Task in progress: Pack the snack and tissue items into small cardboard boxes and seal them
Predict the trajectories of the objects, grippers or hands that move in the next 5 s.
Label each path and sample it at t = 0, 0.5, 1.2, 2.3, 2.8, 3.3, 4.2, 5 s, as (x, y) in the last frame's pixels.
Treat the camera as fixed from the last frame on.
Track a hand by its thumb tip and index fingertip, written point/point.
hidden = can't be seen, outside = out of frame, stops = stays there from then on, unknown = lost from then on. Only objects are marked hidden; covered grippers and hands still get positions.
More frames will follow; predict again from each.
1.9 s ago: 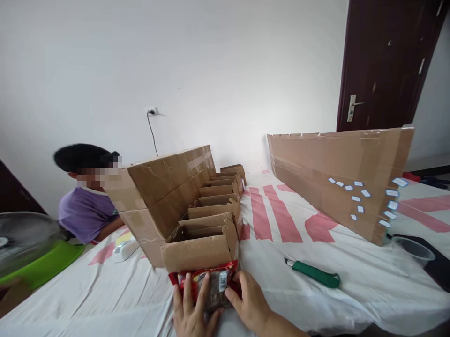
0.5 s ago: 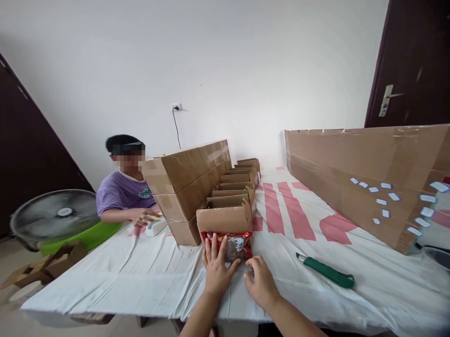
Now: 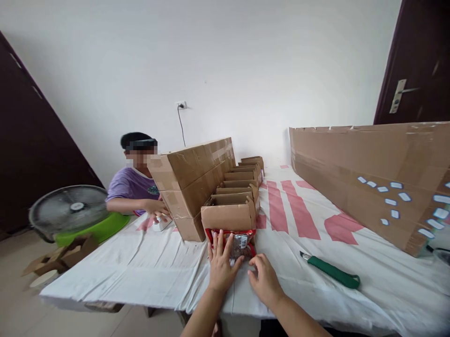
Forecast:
left hand: (238, 252)/(232, 234) (255, 289)/(256, 261) (255, 292)/(260, 265) (254, 296)/(261, 271) (256, 296)/(263, 274) stops
right hand: (254, 272)/(249, 267) (259, 259)/(252, 253) (260, 259)/(252, 252) (259, 257)/(254, 261) (256, 266)/(252, 266) (257, 266)/(255, 267) (256, 265)/(256, 261) (256, 266)/(258, 267)

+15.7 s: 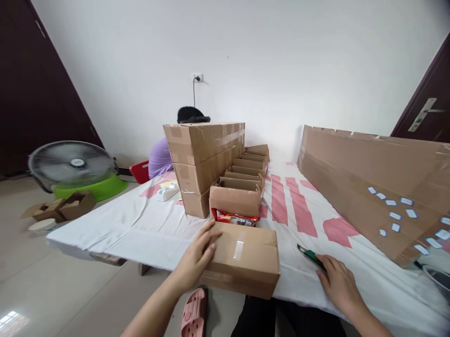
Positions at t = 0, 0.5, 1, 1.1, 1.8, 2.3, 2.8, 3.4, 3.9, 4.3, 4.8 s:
small taped cardboard box: (240, 257) (253, 262) (253, 265) (252, 265) (254, 264) stops
green utility knife: (314, 259) (282, 232) (248, 234) (248, 235) (277, 242) (275, 244) (298, 256) (312, 264) (317, 274) stops
left hand: (214, 242)/(222, 234) (227, 243)/(227, 221) (226, 244)/(227, 221) (226, 244)/(228, 221) (228, 244)/(229, 222) (229, 244)/(230, 222) (228, 244)/(230, 223) (229, 244)/(233, 226) (230, 243)/(232, 226) (194, 226)/(192, 219) (180, 224)/(176, 220)
right hand: (321, 268)/(315, 256) (291, 235)/(282, 225) (254, 234)/(244, 230) (255, 234)/(244, 231) (282, 237)/(275, 243) (279, 240)/(269, 242) unknown

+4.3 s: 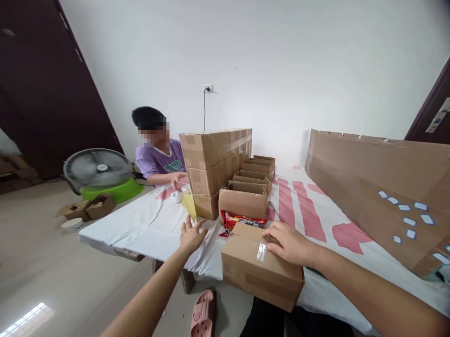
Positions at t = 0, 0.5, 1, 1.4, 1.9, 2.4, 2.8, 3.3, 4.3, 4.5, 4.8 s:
left hand: (205, 226)/(203, 220) (191, 224)/(188, 221) (199, 233)/(197, 228) (197, 235)/(200, 231) (244, 234)/(248, 224) (254, 249)/(258, 234) stops
right hand: (269, 246)/(262, 238) (269, 246)/(263, 239) (269, 247)/(264, 239) (270, 247)/(264, 239) (268, 252)/(262, 238) (268, 253)/(263, 241) (267, 239)/(262, 238) (267, 233)/(264, 235) (266, 234)/(262, 237) (268, 235)/(264, 238) (271, 228)/(270, 231)

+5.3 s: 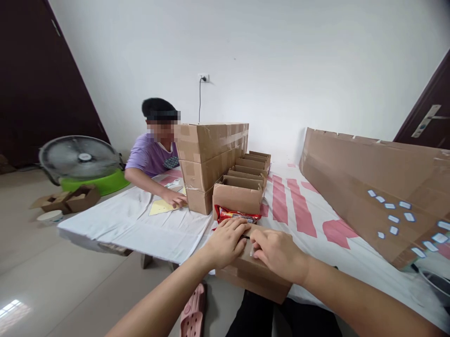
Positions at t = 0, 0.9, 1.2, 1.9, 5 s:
small taped cardboard box: (254, 262) (254, 262) (256, 261) (254, 262) (233, 252)
right hand: (257, 251)/(254, 246) (258, 251)/(253, 252) (263, 236)/(260, 236) (268, 236)/(264, 237) outside

